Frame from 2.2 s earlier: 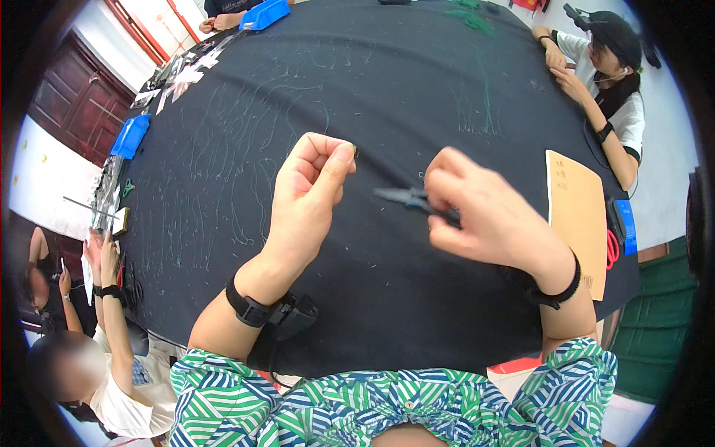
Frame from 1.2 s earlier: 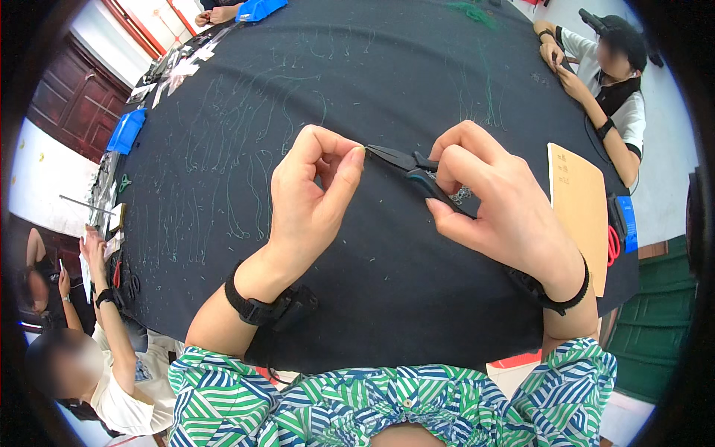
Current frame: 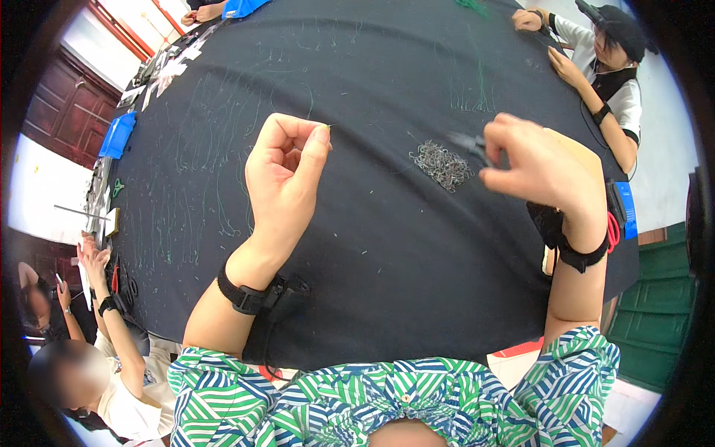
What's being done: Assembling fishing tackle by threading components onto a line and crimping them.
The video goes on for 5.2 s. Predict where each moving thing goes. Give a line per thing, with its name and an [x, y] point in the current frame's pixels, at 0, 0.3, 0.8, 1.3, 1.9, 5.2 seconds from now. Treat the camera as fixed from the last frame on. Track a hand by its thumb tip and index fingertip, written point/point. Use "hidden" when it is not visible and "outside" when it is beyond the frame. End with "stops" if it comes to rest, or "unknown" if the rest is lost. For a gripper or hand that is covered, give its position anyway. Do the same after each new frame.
black pliers with blue-tipped handles: [478, 145] [410, 236] [404, 237] stops
thin green fishing line with small fitting: [333, 126] [365, 142] [390, 169] [388, 170] [390, 174] [395, 140]
left hand: [325, 132]/[320, 137] [356, 146]/[353, 147] [374, 174]/[377, 165] [373, 175]/[376, 166] [375, 179]/[371, 176] [375, 141]/[376, 139]
right hand: [493, 174]/[506, 160] [440, 244]/[451, 230] [398, 187]/[387, 170] [407, 176]/[408, 176] [413, 177]/[416, 173] [415, 166]/[410, 132]

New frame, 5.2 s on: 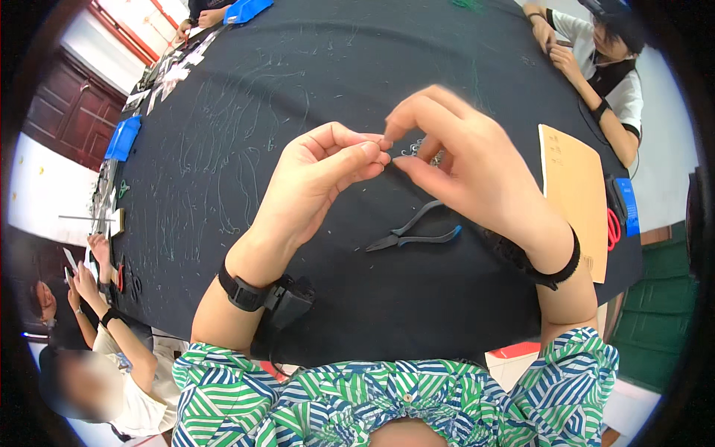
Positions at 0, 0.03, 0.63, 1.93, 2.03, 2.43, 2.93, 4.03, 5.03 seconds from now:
left hand: [367, 144]/[368, 142] [367, 143]/[369, 141] [382, 157]/[388, 157] [370, 140]/[379, 140] [371, 141]/[379, 141] [374, 144]/[376, 148] [379, 151]/[380, 154] [369, 147]/[367, 154] unknown
right hand: [406, 167]/[400, 134] [408, 165]/[400, 136] [413, 171]/[414, 168] [401, 145]/[408, 139] [401, 147]/[407, 139] [402, 153]/[401, 135] [404, 158]/[407, 151] [461, 140]/[468, 130] outside/[534, 438]

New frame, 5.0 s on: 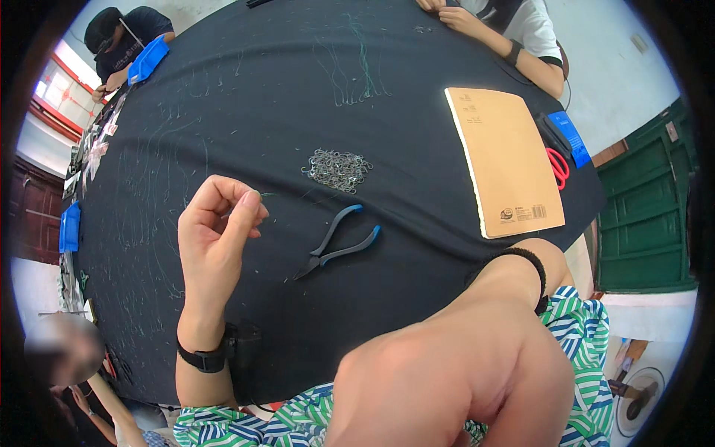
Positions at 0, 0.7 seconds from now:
right hand: outside [286, 209]/[283, 199]

